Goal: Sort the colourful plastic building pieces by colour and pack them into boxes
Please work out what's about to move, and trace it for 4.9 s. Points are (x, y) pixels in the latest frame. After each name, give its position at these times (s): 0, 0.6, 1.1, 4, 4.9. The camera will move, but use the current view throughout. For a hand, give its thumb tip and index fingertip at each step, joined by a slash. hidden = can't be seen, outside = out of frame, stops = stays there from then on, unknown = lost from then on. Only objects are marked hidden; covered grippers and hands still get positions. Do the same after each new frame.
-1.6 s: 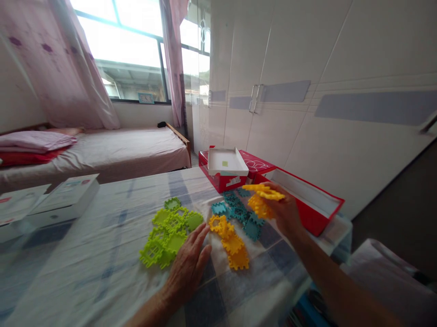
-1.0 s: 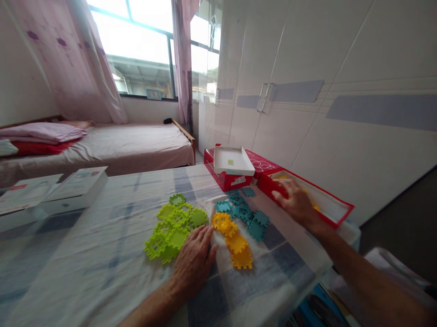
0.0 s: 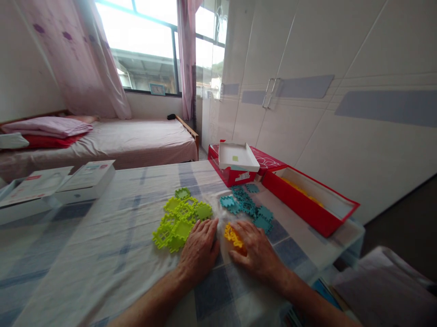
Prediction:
bunch of yellow plastic pieces: (234, 237) (239, 240) (312, 177) hidden hidden
white card with QR code: (89, 174) (89, 174) (89, 174) (89, 174) (102, 173)
left hand: (215, 241)/(220, 221) (215, 241)/(221, 222) (215, 241)/(221, 222) (214, 229)/(219, 218) (105, 186)/(94, 183)
right hand: (235, 250)/(230, 227) (241, 250)/(235, 229) (307, 178)/(313, 172) unknown

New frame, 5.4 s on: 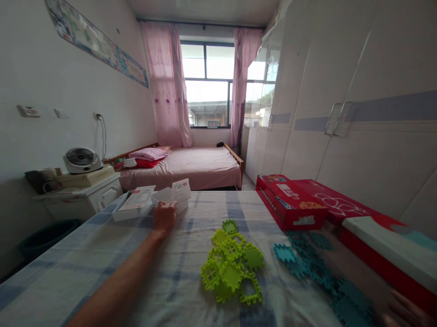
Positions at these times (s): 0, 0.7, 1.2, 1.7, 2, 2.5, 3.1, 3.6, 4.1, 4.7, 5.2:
white rectangular box: (171, 202) (206, 221) (203, 224) (203, 224) (203, 224) (203, 224) (221, 233) outside stops
white card with QR code: (180, 193) (206, 207) (207, 207) (206, 199) (241, 205) (250, 219) stops
bunch of teal plastic pieces: (296, 257) (296, 257) (292, 257) (289, 264) (291, 259) (294, 260) (305, 252) (317, 248) outside outside outside
few teal plastic pieces: (318, 241) (318, 241) (318, 241) (318, 241) (318, 241) (318, 241) (318, 241) (318, 241) (318, 241) (295, 253) (296, 253)
left hand: (177, 208)/(177, 203) (200, 230)/(199, 226) (218, 220)/(204, 203) (214, 215)/(205, 198) (251, 225)/(241, 203) (192, 219)/(182, 216) (206, 233)/(211, 232) (278, 324)/(277, 275) (275, 307)/(272, 268) (274, 313)/(288, 295) (274, 315)/(286, 292)

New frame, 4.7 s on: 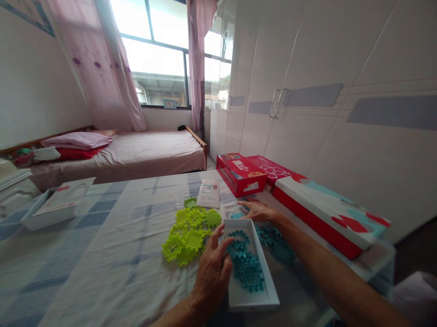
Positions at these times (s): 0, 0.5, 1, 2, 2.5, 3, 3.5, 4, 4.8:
few teal plastic pieces: (242, 212) (244, 212) (250, 205) (246, 274) (246, 274) (246, 274) (246, 274) hidden hidden
bunch of teal plastic pieces: (274, 240) (274, 240) (274, 240) (270, 233) (275, 231) (252, 282) stops
small teal plastic piece: hidden hidden hidden hidden hidden (263, 233) (271, 223) hidden hidden
left hand: (225, 257)/(235, 241) (226, 258)/(235, 239) (224, 256)/(234, 238) (226, 252)/(230, 233) stops
right hand: (239, 221)/(236, 203) (242, 223)/(239, 211) (250, 209)/(245, 203) (280, 245)/(270, 226) (282, 234)/(273, 222) (262, 240)/(265, 227) (271, 229)/(273, 225) (220, 209)/(221, 196) (207, 211)/(211, 203)

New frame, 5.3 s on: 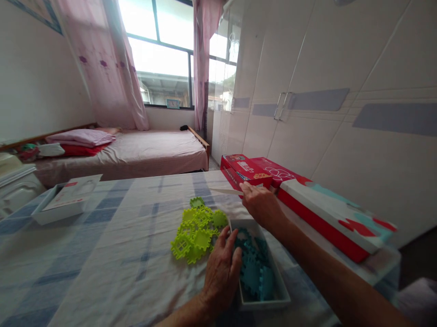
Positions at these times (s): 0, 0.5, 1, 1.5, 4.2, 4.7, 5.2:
white rectangular box: (257, 265) (257, 265) (258, 276) (256, 274) (292, 215) (299, 226) (299, 226)
white card with QR code: (227, 191) (257, 251) (255, 258) (252, 258) (293, 208) (303, 217) (303, 217)
small white box: (62, 205) (62, 205) (62, 205) (62, 205) (57, 201) (188, 215) (212, 223)
white card with charger picture: (74, 191) (74, 191) (74, 191) (74, 191) (75, 187) (201, 197) (242, 208)
left hand: (237, 248)/(237, 230) (238, 246)/(234, 225) (239, 250)/(233, 227) (238, 255)/(231, 226) (87, 193)/(67, 197) (183, 226)/(179, 204) (203, 242)/(201, 215)
right hand: (246, 197)/(240, 186) (268, 290)/(250, 267) (277, 290)/(276, 255) (269, 284)/(270, 249) (286, 238)/(286, 220) (243, 218)/(235, 209) (254, 210)/(252, 208)

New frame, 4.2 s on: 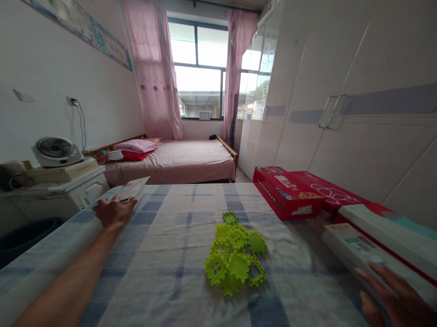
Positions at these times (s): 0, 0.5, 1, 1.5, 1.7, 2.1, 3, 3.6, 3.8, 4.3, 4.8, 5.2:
white rectangular box: (369, 262) (384, 281) stops
white card with QR code: (369, 250) (388, 267) stops
small white box: (117, 203) (233, 240) (265, 260) (207, 217) (205, 221) (207, 224) (206, 226) (206, 225) (207, 225) (206, 226) (211, 227) (212, 227)
white card with charger picture: (130, 191) (244, 219) (291, 237) (287, 200) (286, 191) stops
lime green plastic piece: hidden hidden hidden hidden (248, 244) (238, 242) (204, 237) (204, 237) (204, 237) (204, 237) (204, 237) hidden
bunch of lime green plastic pieces: (230, 231) (230, 231) (230, 231) (230, 231) (230, 231) (230, 231) (230, 225) (229, 231) (232, 234) (243, 236) (233, 207) (211, 233)
lime green lattice piece: hidden hidden hidden hidden hidden hidden hidden hidden hidden hidden (236, 238) (234, 249)
left hand: (137, 197)/(123, 198) (222, 250)/(219, 223) (245, 275)/(245, 241) (206, 228)/(195, 211) (205, 229)/(193, 212) (204, 229)/(195, 216) (191, 232)/(194, 222) (191, 231)/(193, 221) (191, 232)/(194, 221) (192, 233)/(196, 220) (197, 232)/(201, 219) (198, 231)/(203, 219)
right hand: (360, 295)/(361, 269) (304, 259)/(284, 240) (314, 246)/(307, 242) unknown

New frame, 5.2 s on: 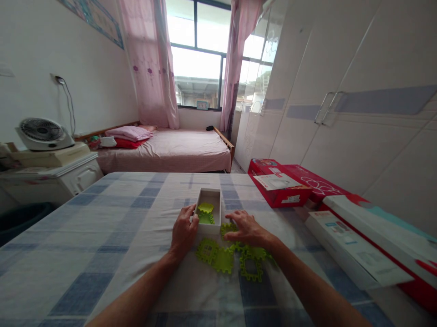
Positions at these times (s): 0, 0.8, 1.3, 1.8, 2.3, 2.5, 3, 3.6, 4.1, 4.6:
lime green lattice piece: (228, 231) (208, 214) (208, 214) (208, 214) hidden hidden hidden hidden hidden hidden
lime green plastic piece: (251, 249) (250, 245) (251, 248) (256, 227) (207, 214) (207, 214) (207, 214) hidden hidden hidden
pair of lime green plastic pieces: (215, 255) (215, 255) (215, 255) (215, 255) (215, 255) (209, 257) (213, 201) (208, 211) stops
lime green triangular piece: hidden hidden (238, 253) (238, 253) (238, 253) (238, 253) (238, 253) (238, 253) (241, 261) (254, 235)
lime green square frame piece: (251, 267) (251, 267) (250, 274) (247, 276) (247, 276) (247, 276) (247, 276) (247, 276) (255, 278) (269, 278)
right hand: (225, 236)/(225, 219) (244, 263)/(243, 223) (246, 256)/(241, 237) (239, 219)/(240, 219) (209, 253)/(210, 235) (211, 274)/(206, 254) (214, 204)/(215, 204) (246, 296)/(228, 248) (245, 282)/(234, 251) (253, 240)/(251, 241)

